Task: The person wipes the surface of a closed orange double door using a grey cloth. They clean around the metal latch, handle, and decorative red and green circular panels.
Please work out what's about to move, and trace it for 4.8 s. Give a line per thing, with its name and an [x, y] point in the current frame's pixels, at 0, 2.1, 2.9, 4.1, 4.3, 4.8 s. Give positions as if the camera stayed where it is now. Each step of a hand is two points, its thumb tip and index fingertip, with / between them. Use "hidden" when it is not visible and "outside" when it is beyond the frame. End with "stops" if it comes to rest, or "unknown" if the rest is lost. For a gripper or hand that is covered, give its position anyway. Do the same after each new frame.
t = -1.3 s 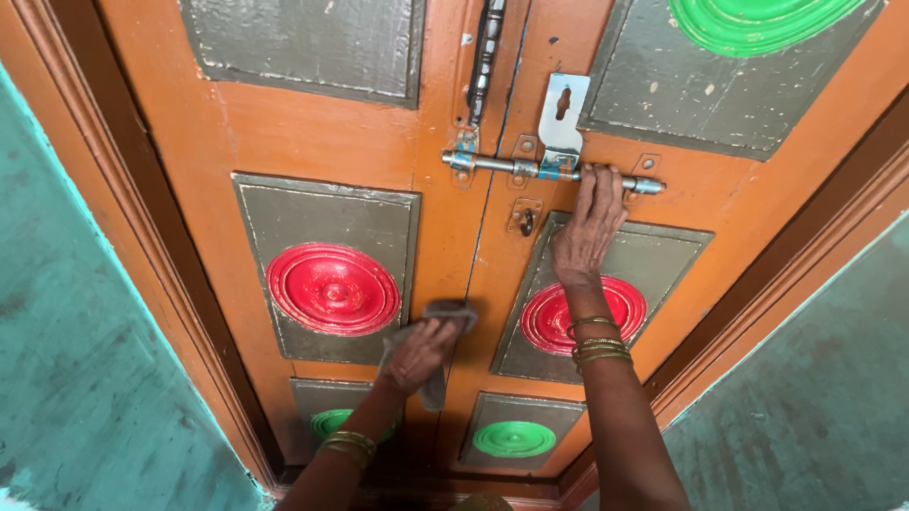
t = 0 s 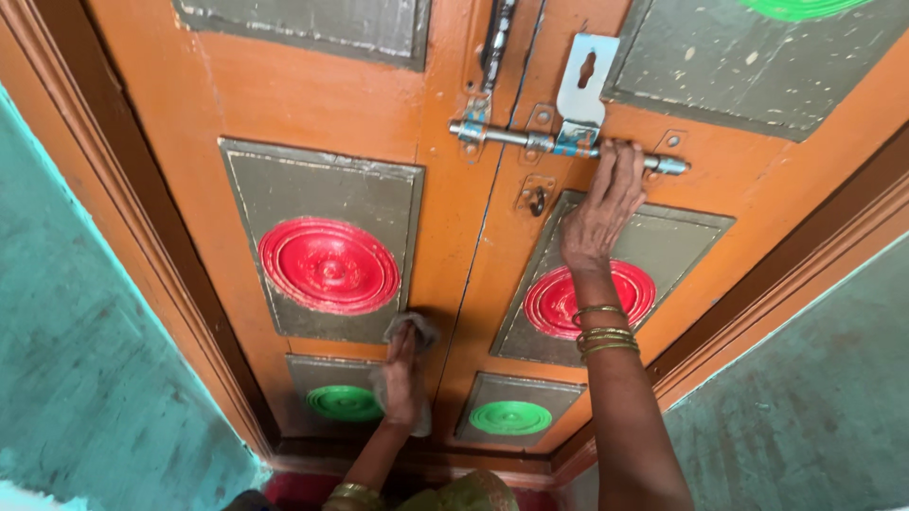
grey cloth: [409, 362] [452, 118] [497, 252] [519, 102] [512, 220] [423, 377]
metal latch hasp: [584, 85] [584, 85] [584, 85] [584, 85] [584, 85] [592, 106]
left hand: [412, 358]/[412, 318] outside [474, 253]/[520, 201] [515, 129]/[542, 78] [501, 222]/[521, 169] [419, 422]/[427, 370]
right hand: [602, 203]/[610, 142] [600, 208]/[615, 149] [597, 213]/[618, 148] [603, 209]/[618, 148] [605, 189]/[614, 150] [584, 152]/[609, 122]

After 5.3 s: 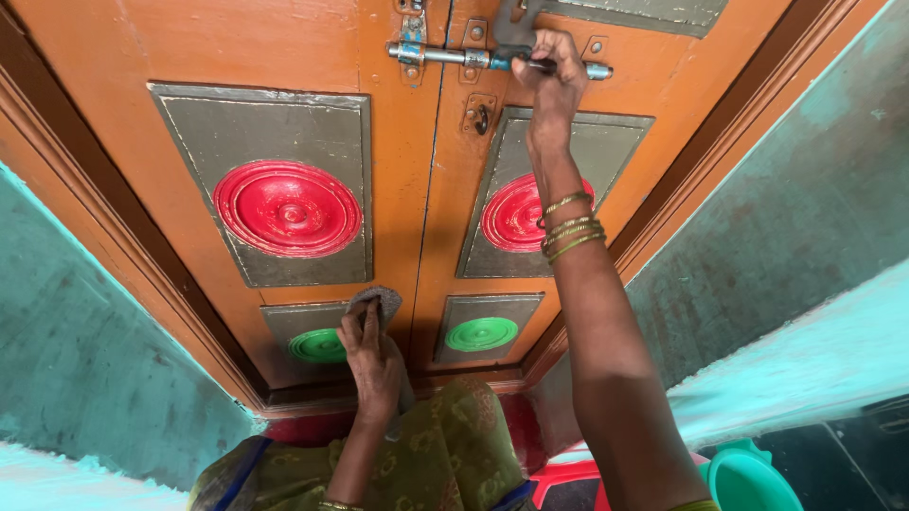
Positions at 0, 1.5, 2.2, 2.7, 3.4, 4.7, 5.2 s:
grey cloth: [379, 312] [449, 307] [621, 130] [506, 64] [594, 132] [513, 117] [520, 72]
metal latch hasp: [517, 23] [506, 102] [506, 102] [506, 102] [506, 102] hidden outside
left hand: [377, 336]/[376, 300] [442, 245]/[420, 222] outside outside outside [508, 79]/[518, 63] outside
right hand: [514, 65]/[533, 53] [466, 308]/[462, 288] [661, 109]/[664, 118] [522, 61]/[516, 31] [646, 93]/[673, 63] [536, 94]/[541, 90] [553, 62]/[570, 47]

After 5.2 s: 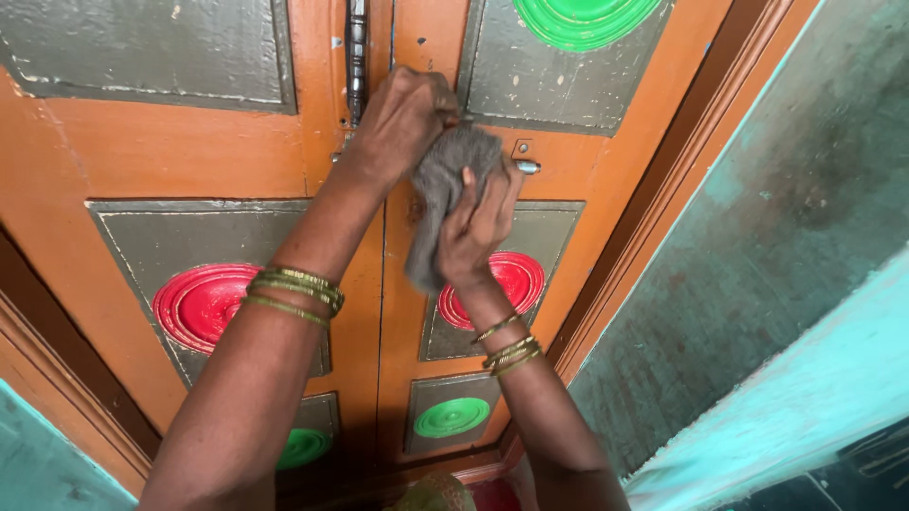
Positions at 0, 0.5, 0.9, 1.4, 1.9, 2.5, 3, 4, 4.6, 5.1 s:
grey cloth: [446, 185] [452, 169] [454, 193] [415, 203] [373, 283] [350, 357] [347, 165] [344, 171] [326, 168] [370, 222]
metal latch hasp: [457, 119] [450, 111] [439, 128] stops
left hand: [441, 111]/[450, 112] [422, 111]/[446, 92] [380, 189]/[390, 159] [357, 324]/[361, 308] [371, 322]/[354, 283] [333, 323]/[321, 306] [382, 173]/[390, 125] [356, 200]/[378, 149] [335, 190]/[351, 152] [372, 234]/[366, 190]
right hand: [474, 175]/[486, 162] [471, 155]/[474, 131] [486, 174]/[483, 163] [436, 218]/[427, 176] [380, 279]/[374, 265] [393, 376]/[393, 351] [387, 404]/[385, 388] [425, 216]/[427, 206] [419, 229]/[418, 203] [423, 236]/[415, 207]

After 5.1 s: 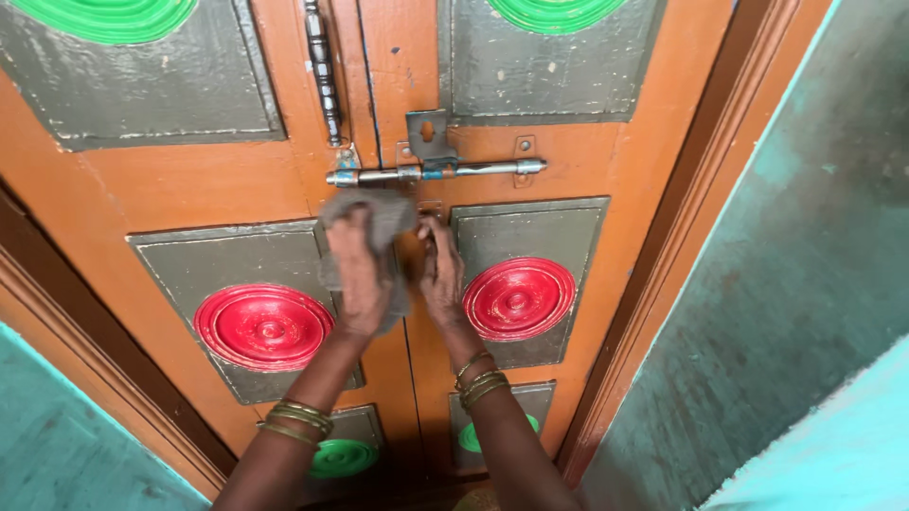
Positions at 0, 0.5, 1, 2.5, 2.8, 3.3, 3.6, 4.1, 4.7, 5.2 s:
grey cloth: [375, 234] [501, 167] [406, 199] [512, 203] [477, 227] [402, 219] [421, 283] [449, 249] [433, 343] [402, 444]
left hand: [381, 246]/[366, 202] [525, 194]/[557, 187] [406, 238]/[431, 214] [509, 239]/[531, 216] [467, 229]/[478, 216] [391, 270]/[395, 221] [414, 322]/[417, 291] [445, 274]/[457, 232] [433, 371]/[439, 349] [406, 432]/[386, 398]
right hand: [438, 245]/[426, 215] [432, 261]/[431, 247] [436, 267]/[422, 252] [429, 267]/[428, 257] [429, 297]/[429, 288] [425, 404]/[420, 410] [411, 410]/[405, 420] [411, 425]/[403, 431] [414, 440]/[405, 457] [418, 436]/[427, 404]

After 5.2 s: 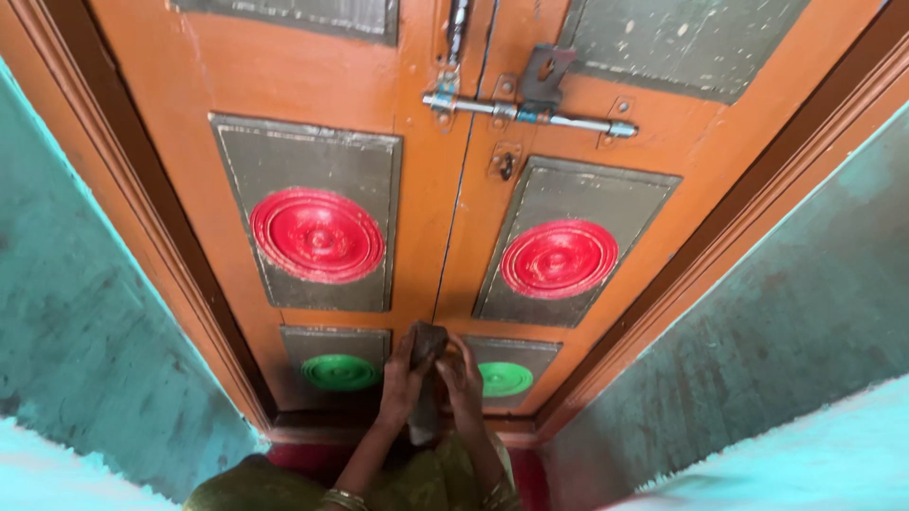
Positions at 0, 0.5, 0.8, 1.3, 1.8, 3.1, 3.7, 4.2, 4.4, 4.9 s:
grey cloth: [425, 366] [389, 342] [392, 184] [410, 197] [395, 305] [419, 350] [376, 250] [368, 347] [365, 371] [354, 387]
left hand: [429, 356]/[415, 323] [372, 340]/[377, 307] [340, 343]/[353, 322] [327, 344]/[338, 338] [322, 348]/[332, 342] [339, 352]/[349, 346] [321, 353]/[333, 352] [318, 373]/[328, 367] [340, 377]/[341, 380] [350, 368]/[358, 364]
right hand: [442, 362]/[453, 336] [388, 326]/[403, 290] [408, 184]/[422, 142] [402, 213]/[406, 188] [409, 329]/[391, 294] [425, 340]/[421, 314] [398, 269]/[380, 228] [382, 349]/[367, 327] [378, 370]/[362, 344] [360, 393]/[359, 362]

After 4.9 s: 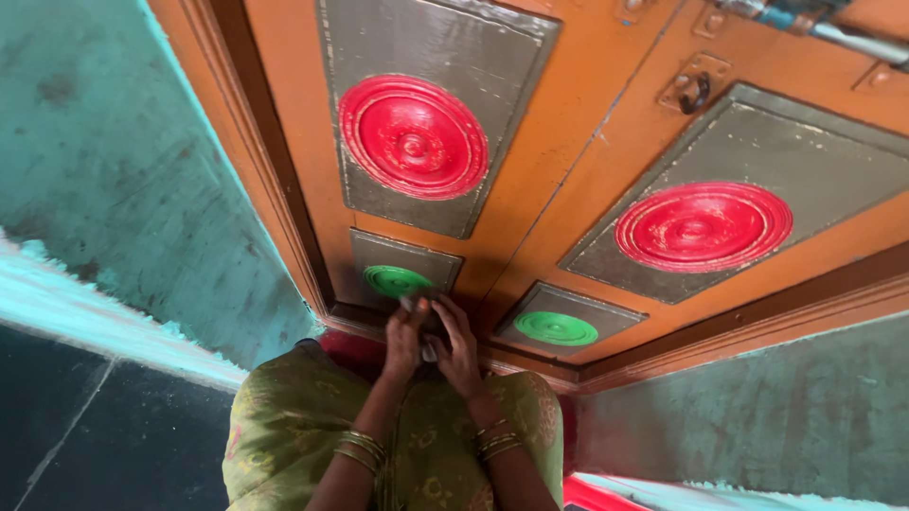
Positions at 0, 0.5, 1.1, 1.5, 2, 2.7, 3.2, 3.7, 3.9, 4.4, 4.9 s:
grey cloth: [423, 324] [360, 249] [411, 284] [382, 260] [441, 269] [392, 259] [432, 266] [370, 255] [367, 259] [384, 260] [450, 278]
left hand: [422, 303]/[428, 299] [389, 236]/[370, 226] [389, 267]/[394, 264] [413, 252]/[398, 236] [435, 283]/[432, 265] [391, 240]/[372, 228] [450, 277]/[441, 259] [371, 257]/[375, 247] [359, 250]/[343, 233] [400, 256]/[387, 244] [466, 293]/[465, 273]
right hand: [430, 334]/[436, 302] [463, 321]/[466, 291] [461, 301]/[460, 267] [453, 298]/[458, 267] [489, 298]/[481, 268] [486, 293]/[483, 269] [487, 296]/[484, 280] [496, 293]/[487, 279] [495, 293]/[489, 279] [497, 297]/[490, 286] [485, 308]/[487, 291]

